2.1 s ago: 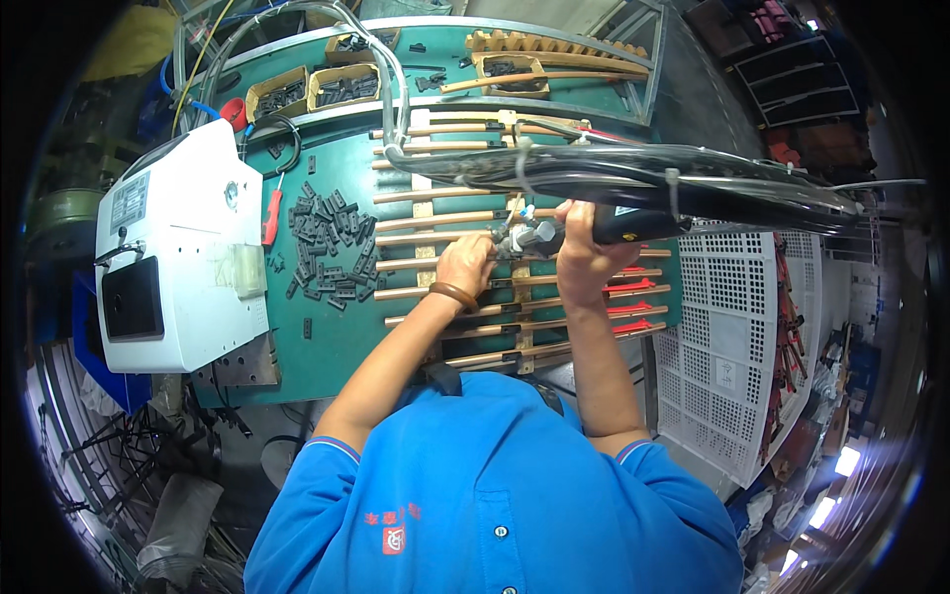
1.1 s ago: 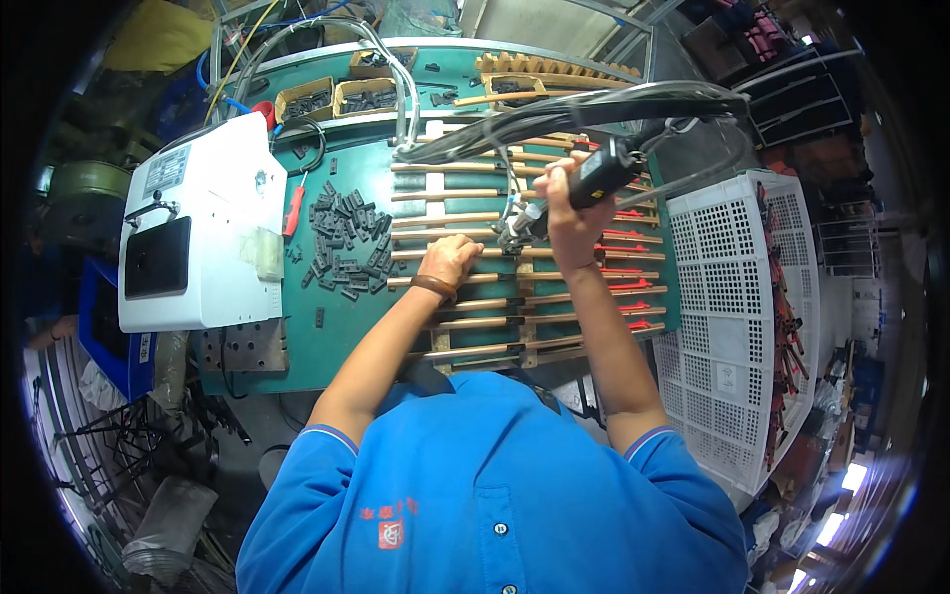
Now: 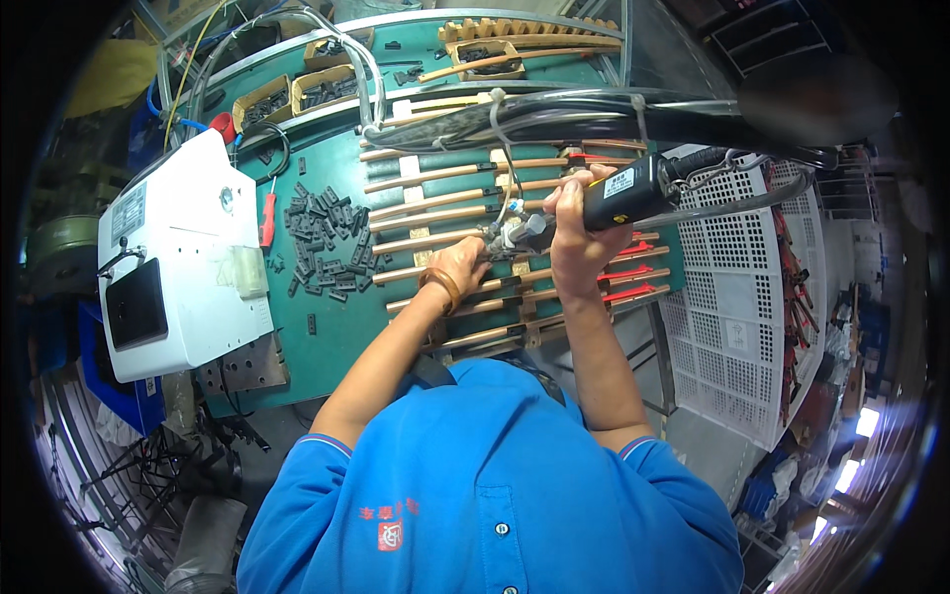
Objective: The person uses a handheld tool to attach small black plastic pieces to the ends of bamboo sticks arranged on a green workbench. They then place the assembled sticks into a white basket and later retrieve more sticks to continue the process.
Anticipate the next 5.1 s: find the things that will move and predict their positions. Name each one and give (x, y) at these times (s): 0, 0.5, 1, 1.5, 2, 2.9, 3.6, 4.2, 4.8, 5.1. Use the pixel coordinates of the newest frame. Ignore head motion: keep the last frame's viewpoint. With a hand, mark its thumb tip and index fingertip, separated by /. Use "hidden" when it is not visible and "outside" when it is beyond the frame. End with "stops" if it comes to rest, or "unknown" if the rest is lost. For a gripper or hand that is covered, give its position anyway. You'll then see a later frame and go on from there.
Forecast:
black electric screwdriver: (601, 205) (593, 217) (572, 228) (643, 225) (613, 243) (597, 254) (636, 266) (619, 274) stops
left hand: (488, 266)/(481, 254) (483, 263)/(481, 254) (480, 264)/(477, 252) (494, 291)/(495, 276) (498, 287)/(496, 280) (481, 292)/(479, 280) (499, 304)/(499, 293) stops
right hand: (560, 186)/(591, 166) (554, 200)/(579, 185) (538, 208)/(561, 191) (609, 201)/(627, 184) (582, 225)/(610, 208) (560, 240)/(589, 220) (599, 248)/(627, 231) (580, 260)/(608, 241) (586, 259)/(609, 243) (578, 259)/(604, 243)

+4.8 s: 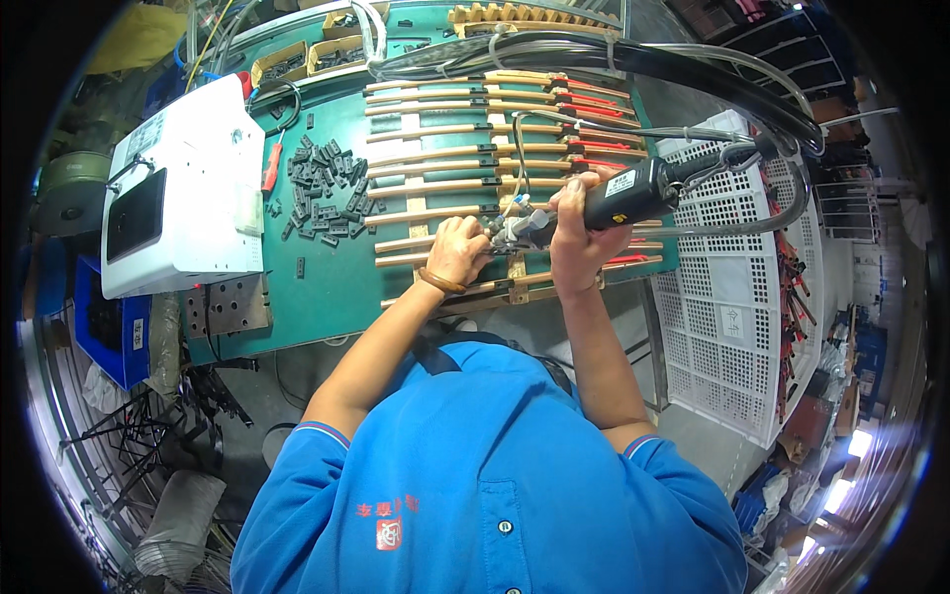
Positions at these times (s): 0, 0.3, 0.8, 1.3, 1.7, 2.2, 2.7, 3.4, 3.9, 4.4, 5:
black electric screwdriver: (606, 202) (602, 205) (596, 207) (599, 209) (600, 208) (601, 204) (600, 201) (596, 200) (580, 206) (629, 190) (617, 229)
left hand: (486, 259)/(486, 245) (489, 258)/(488, 247) (490, 255)/(488, 247) (490, 251)/(488, 246) (490, 259)/(485, 246) (491, 260)/(487, 250) (492, 255)/(488, 249) (491, 255)/(481, 243) (460, 260)/(462, 254) (478, 279)/(483, 266) (493, 287)/(491, 278)
right hand: (569, 185)/(592, 171) (562, 187)/(587, 172) (561, 187)/(585, 171) (562, 189)/(585, 176) (562, 192)/(586, 177) (562, 189)/(588, 172) (556, 185)/(580, 170) (549, 185)/(571, 173) (533, 194)/(553, 179) (596, 170)/(610, 159) (574, 213)/(598, 196)

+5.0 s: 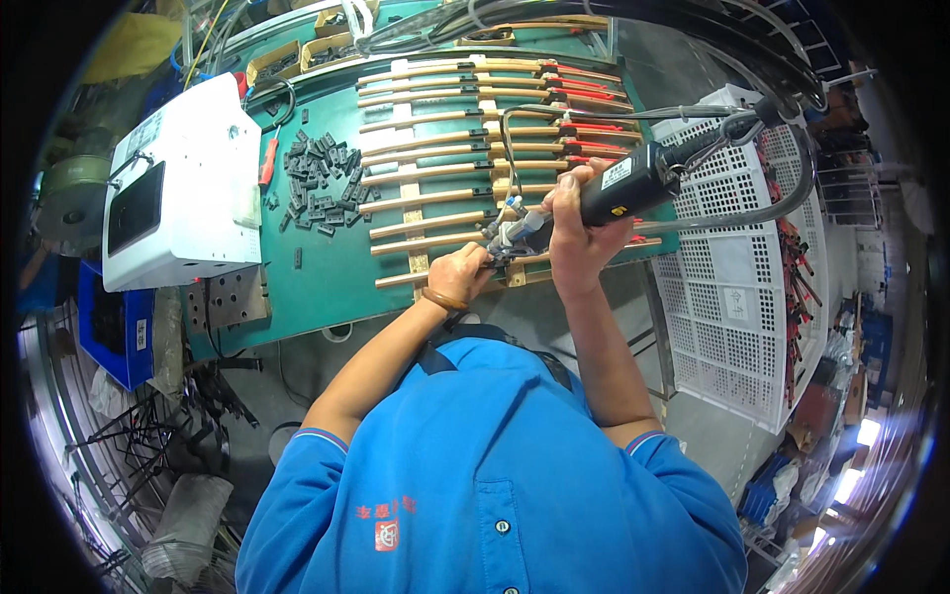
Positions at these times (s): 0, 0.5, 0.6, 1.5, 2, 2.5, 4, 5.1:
black electric screwdriver: (606, 196) (596, 206) (594, 207) (616, 152) (616, 1) outside outside outside
bundle of copper-colored sticks with red levers and black clips: (497, 160) (497, 160) (497, 160) (497, 160) (497, 160) (497, 160) (514, 177) (535, 159)
left hand: (490, 271)/(487, 261) (490, 272)/(484, 260) (490, 272)/(484, 260) (473, 270)/(471, 261) (468, 281)/(475, 264) (460, 280)/(470, 266) (539, 219)/(527, 218) (547, 177)/(542, 175)
right hand: (561, 183)/(585, 165) (553, 194)/(578, 174) (549, 196)/(574, 177) (572, 135)/(590, 117) outside outside (513, 110)/(504, 91) (539, 138)/(524, 128)

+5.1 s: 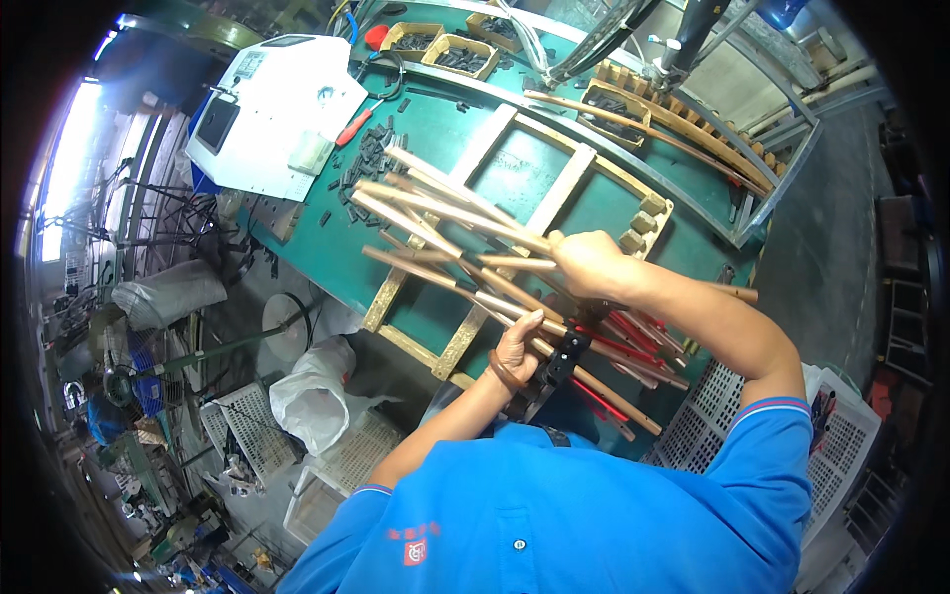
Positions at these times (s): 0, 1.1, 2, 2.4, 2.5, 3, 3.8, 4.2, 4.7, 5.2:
bundle of copper-colored sticks with red levers and black clips: (534, 290) (540, 328) outside (713, 583) (708, 584) outside hidden hidden hidden hidden
bundle of copper-colored sticks with red levers: hidden hidden hidden hidden hidden hidden (389, 447) (389, 447) (386, 447) (401, 466)
left hand: (539, 312)/(546, 304) (508, 326)/(540, 309) outside (736, 545)/(741, 542) (741, 548)/(746, 543) (737, 586)/(749, 584) (407, 495)/(413, 493) (390, 477)/(403, 477) (384, 469)/(396, 469) (392, 486)/(401, 474)
right hand: (568, 271)/(564, 249) (551, 339)/(554, 270) outside (719, 579)/(718, 581) (714, 581)/(712, 584) outside (361, 465)/(353, 460) (360, 461)/(346, 446) (369, 466)/(362, 450) (384, 492)/(385, 470)

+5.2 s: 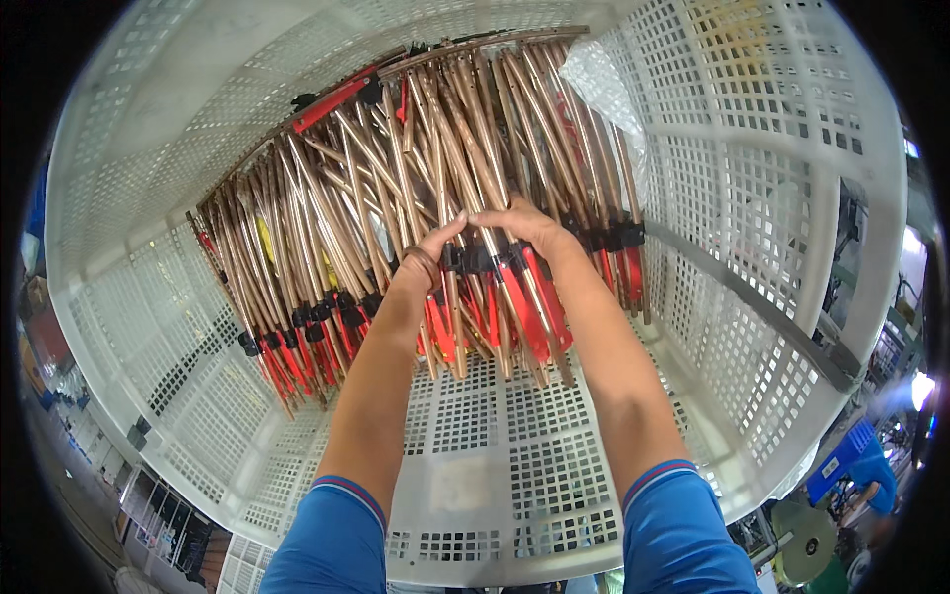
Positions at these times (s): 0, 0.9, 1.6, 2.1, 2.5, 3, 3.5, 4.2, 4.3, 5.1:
bundle of copper-colored sticks with red levers: (482, 230) outside outside outside outside outside stops

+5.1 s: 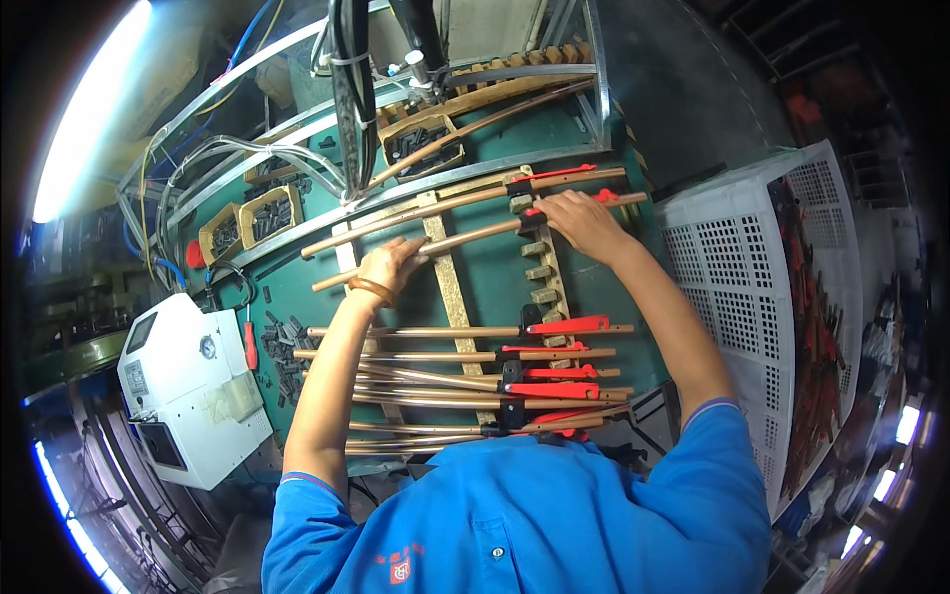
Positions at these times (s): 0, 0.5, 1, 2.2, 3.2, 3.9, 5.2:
copper-colored stick with red lever: (472, 331) (468, 333) (481, 254) (475, 246) stops
copper-colored stick with red lever: (460, 356) (460, 356) (460, 356) (484, 277) (480, 271) stops
copper-colored stick with red lever: hidden hidden hidden (456, 360) (483, 310) (488, 299) (488, 299)
copper-colored stick with red lever: hidden hidden hidden (464, 377) (464, 377) (462, 375) (491, 326)
copper-colored stick with red lever: hidden hidden hidden hidden hidden (469, 394) (504, 342)
left hand: (422, 260)/(422, 242) (412, 342)/(413, 328) (408, 278)/(412, 259) (443, 293)/(438, 281) (449, 324)/(450, 311) (421, 381)/(420, 368) (474, 353)/(480, 338)
right hand: (554, 222)/(540, 204) (578, 337)/(577, 316) (573, 242)/(564, 223) (574, 268)/(562, 247) (564, 307)/(551, 286) (525, 386)/(519, 362) (602, 326)/(596, 317)

